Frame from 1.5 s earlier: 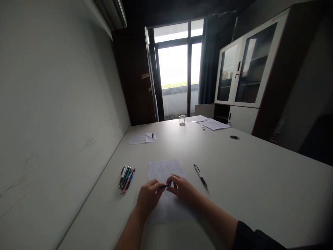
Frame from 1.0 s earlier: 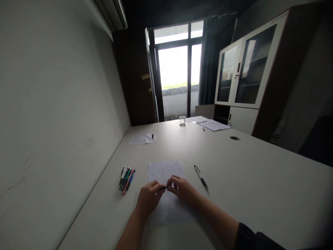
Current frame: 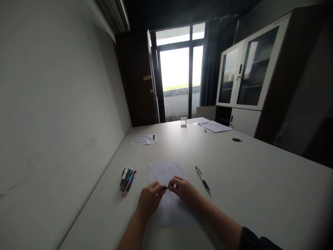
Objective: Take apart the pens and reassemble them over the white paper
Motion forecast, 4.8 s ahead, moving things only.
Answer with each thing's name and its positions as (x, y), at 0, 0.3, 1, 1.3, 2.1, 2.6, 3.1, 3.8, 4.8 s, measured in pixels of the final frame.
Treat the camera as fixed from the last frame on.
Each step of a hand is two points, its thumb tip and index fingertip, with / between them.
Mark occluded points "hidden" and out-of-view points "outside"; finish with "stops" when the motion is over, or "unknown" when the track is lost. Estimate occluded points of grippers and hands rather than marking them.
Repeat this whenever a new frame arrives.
green pen barrel: (163, 189) (164, 187) (161, 188) (158, 186) (143, 179) (149, 182) (152, 186) (152, 183) (149, 183)
silver pen tip cone: hidden hidden hidden (169, 184) (161, 189) (155, 193) stops
small pen spring: hidden hidden hidden hidden hidden hidden hidden (162, 179) (160, 193)
left hand: (164, 191)/(167, 188) (162, 190)/(168, 185) (162, 191)/(169, 187) (158, 188)/(164, 184) (144, 181)/(150, 175) (150, 185)/(154, 181) (154, 189)/(158, 185) (150, 186)/(156, 183) (148, 185)/(154, 182)
right hand: (170, 188)/(170, 188) (171, 186)/(170, 186) (169, 187)/(169, 187) (170, 185)/(169, 185) (159, 192)/(155, 193) (163, 181)/(162, 180) (161, 183)/(160, 184) (164, 178)/(164, 180) (163, 187)/(163, 187)

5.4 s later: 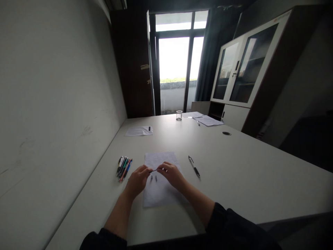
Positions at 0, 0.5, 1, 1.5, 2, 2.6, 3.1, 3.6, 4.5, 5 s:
green pen barrel: (149, 172) (147, 170) (146, 169) (144, 169) (143, 169) (148, 172) (156, 176) (156, 174) (161, 165) (161, 165)
thin ink refill: (155, 170) (156, 166) (162, 161) (165, 173) (161, 178) (162, 180) stops
black pen grip sleeve: hidden hidden hidden hidden hidden (151, 171) (160, 176) (163, 175) (164, 173) (164, 172)
left hand: (148, 174)/(154, 172) (147, 173)/(152, 170) (147, 171)/(150, 169) (146, 170)/(149, 167) (146, 170)/(147, 168) (151, 174)/(152, 172) (157, 180)/(159, 177) (154, 175)/(154, 171) (151, 172)/(152, 167) (151, 172)/(152, 167)
right hand: (158, 170)/(158, 171) (162, 164)/(162, 166) (169, 160)/(168, 161) (167, 174)/(164, 174) (167, 183)/(164, 184) (165, 177)/(163, 177) (163, 177)/(161, 176) (166, 177)/(163, 175) stops

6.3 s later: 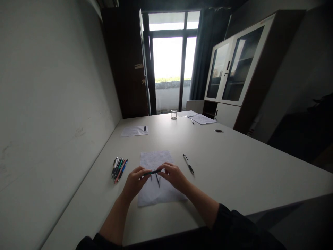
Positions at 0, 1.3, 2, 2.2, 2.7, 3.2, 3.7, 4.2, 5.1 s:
green pen barrel: (152, 172) (149, 169) (149, 169) (149, 169) (151, 171) (156, 174) (156, 173) (155, 166) (155, 166)
black pen grip sleeve: (158, 171) (164, 172) stops
left hand: (150, 176)/(152, 172) (147, 172)/(149, 169) (147, 172)/(149, 169) (147, 172)/(149, 169) (149, 174)/(151, 172) (152, 177)/(154, 174) (151, 176)/(153, 174) (143, 170)/(144, 168) (143, 170)/(145, 169)
right hand: (159, 173)/(158, 171) (166, 172)/(163, 170) (166, 175)/(162, 172) (166, 175)/(162, 172) (163, 173)/(162, 169) (161, 176)/(160, 175) (162, 175)/(160, 174) (166, 166)/(165, 166) (167, 165)/(166, 165)

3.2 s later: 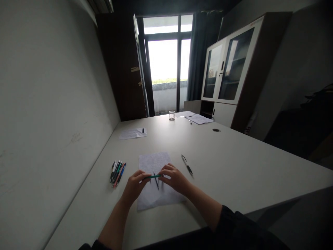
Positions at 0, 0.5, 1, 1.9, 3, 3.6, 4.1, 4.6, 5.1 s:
green pen barrel: (155, 176) (154, 176) (153, 168) stops
left hand: (150, 179)/(152, 176) (149, 179)/(151, 176) (141, 172)/(142, 171) (141, 173)/(143, 172) (142, 173)/(145, 171) (142, 173)/(145, 171) stops
right hand: (159, 179)/(159, 177) (160, 177)/(159, 176) (164, 168)/(163, 168) stops

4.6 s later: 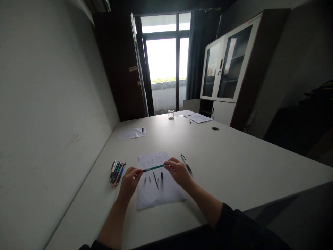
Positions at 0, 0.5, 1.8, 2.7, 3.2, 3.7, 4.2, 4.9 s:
green pen barrel: (154, 167) (153, 168) (155, 169) (156, 169) (171, 161) (168, 171) stops
right hand: (165, 166)/(163, 166) (165, 165)/(163, 165) (165, 166)/(163, 166) (163, 170)/(161, 168) (174, 164)/(171, 162) (172, 177)/(167, 178) (174, 179)/(167, 181) (173, 176)/(168, 178)

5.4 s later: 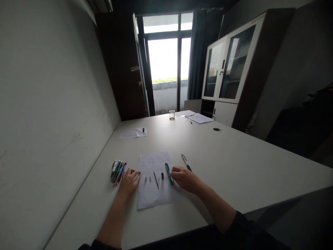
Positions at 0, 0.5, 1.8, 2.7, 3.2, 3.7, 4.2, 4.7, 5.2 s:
green pen barrel: (169, 173) (169, 173) (176, 175) (158, 173) (158, 174) (159, 173) (158, 174) (156, 174) (155, 172)
left hand: (139, 177)/(141, 173) (139, 176)/(141, 173) (138, 175)/(141, 172) (147, 176)/(149, 174) (151, 180)/(153, 176) (150, 179)/(152, 175) (150, 180)/(152, 175) (148, 177)/(151, 173) (147, 175)/(149, 174)
right hand: (174, 176)/(168, 179) (173, 178)/(167, 179) (173, 169)/(173, 167) (169, 173)/(170, 171) (168, 172)/(168, 170) (169, 170)/(169, 169) (169, 171)/(169, 171) (167, 174)/(166, 174) (165, 178)/(161, 172)

